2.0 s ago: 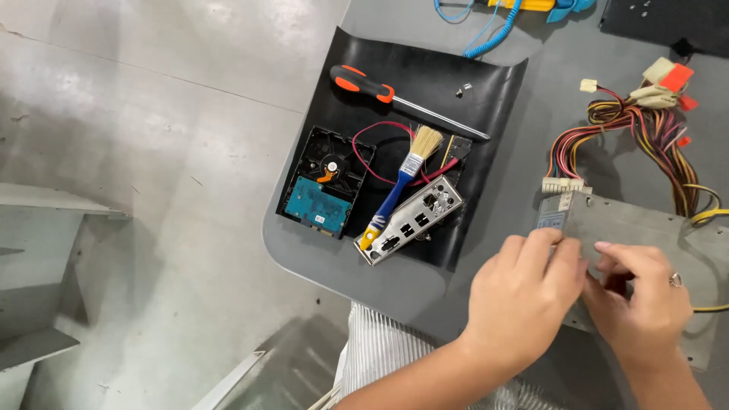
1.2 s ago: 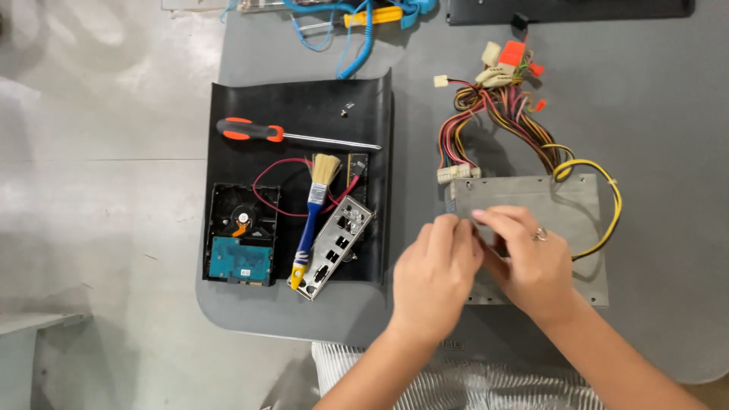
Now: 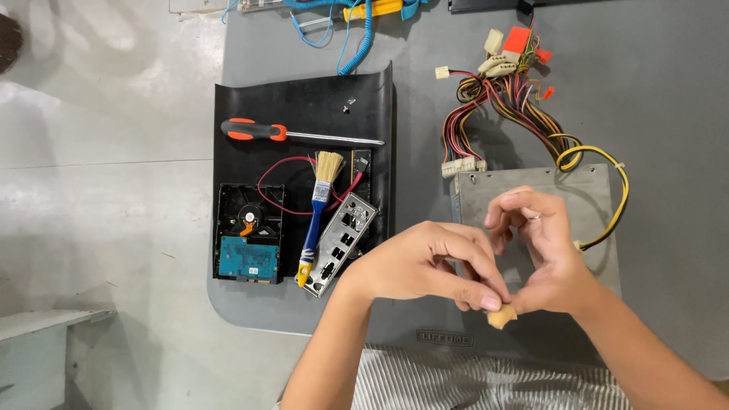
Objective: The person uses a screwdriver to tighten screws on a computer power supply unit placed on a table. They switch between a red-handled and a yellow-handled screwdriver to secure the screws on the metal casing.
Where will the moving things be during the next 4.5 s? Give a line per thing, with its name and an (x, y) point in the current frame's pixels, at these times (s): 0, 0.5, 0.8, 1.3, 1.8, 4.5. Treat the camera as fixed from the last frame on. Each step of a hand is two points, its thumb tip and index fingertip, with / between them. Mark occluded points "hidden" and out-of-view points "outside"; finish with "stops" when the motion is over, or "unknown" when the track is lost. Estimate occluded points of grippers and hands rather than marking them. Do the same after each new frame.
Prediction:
red and black handled screwdriver: (298, 134) (298, 134) (298, 134) (279, 132) (403, 243) (590, 267)
left hand: (495, 308)/(503, 293) (501, 315)/(512, 309) (345, 155)/(357, 140) (251, 143)/(253, 132) (452, 281)/(436, 249) (366, 268)/(367, 265)
right hand: (493, 326)/(506, 199) (516, 345)/(510, 202) (521, 274)/(480, 235) (491, 273)/(464, 249) (514, 291)/(517, 267) (621, 282)/(617, 278)

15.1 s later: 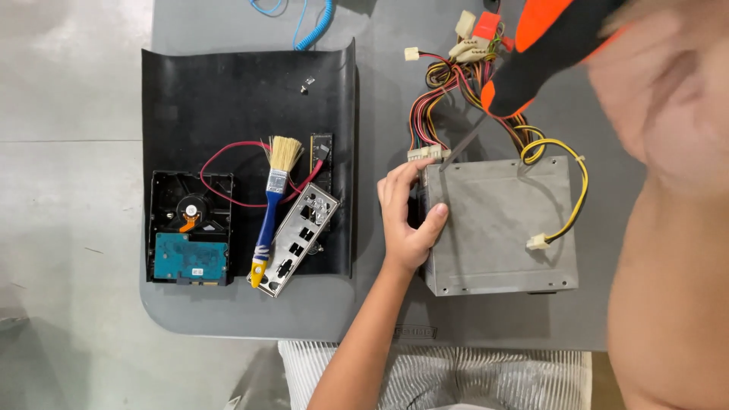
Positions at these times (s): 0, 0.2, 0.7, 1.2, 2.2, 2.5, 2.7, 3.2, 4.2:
red and black handled screwdriver: hidden (524, 98) (534, 66) (584, 76) (605, 42) (595, 85) (580, 66) (563, 89) (581, 112)
small silver screw: hidden (450, 165) (470, 141) (481, 129) (504, 103) (497, 115) (492, 122) hidden hidden

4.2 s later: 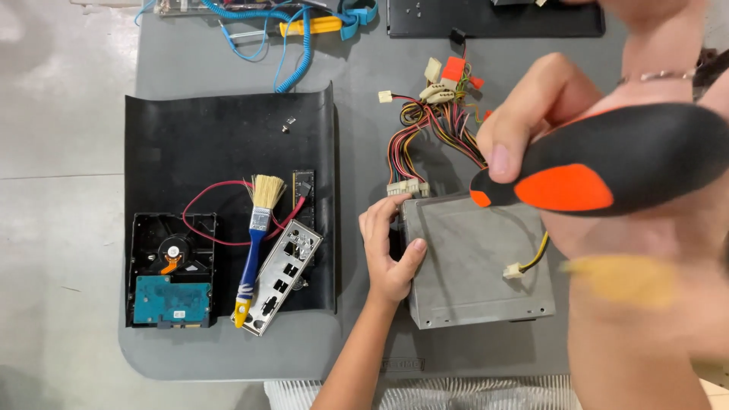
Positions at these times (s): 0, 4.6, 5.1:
red and black handled screwdriver: (513, 182) hidden (650, 372)
left hand: (421, 239)/(408, 199) (367, 276)/(367, 277) (376, 274)/(382, 265)

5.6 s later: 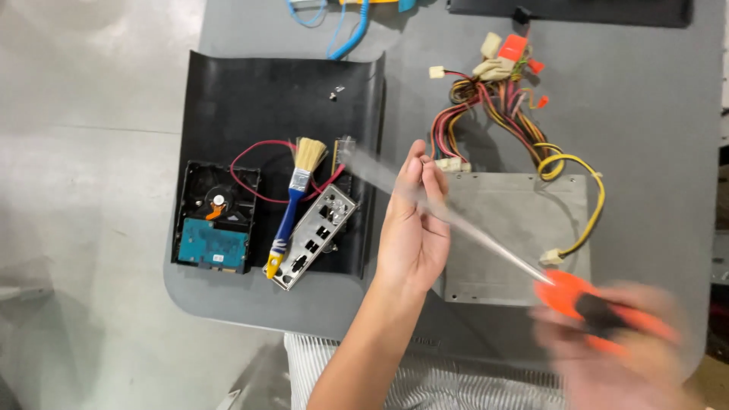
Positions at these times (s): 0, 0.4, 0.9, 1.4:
red and black handled screwdriver: (526, 268) (482, 151) (475, 149) (496, 301)
small silver screw: (425, 159) (406, 165) (383, 172) (358, 179)
left hand: (413, 169)/(418, 149) (420, 191)/(419, 176) (409, 208)/(419, 206) (346, 180)/(363, 177)
right hand: (595, 333)/(604, 319) (434, 207)/(466, 171) (424, 206)/(460, 167) (523, 318)/(497, 299)

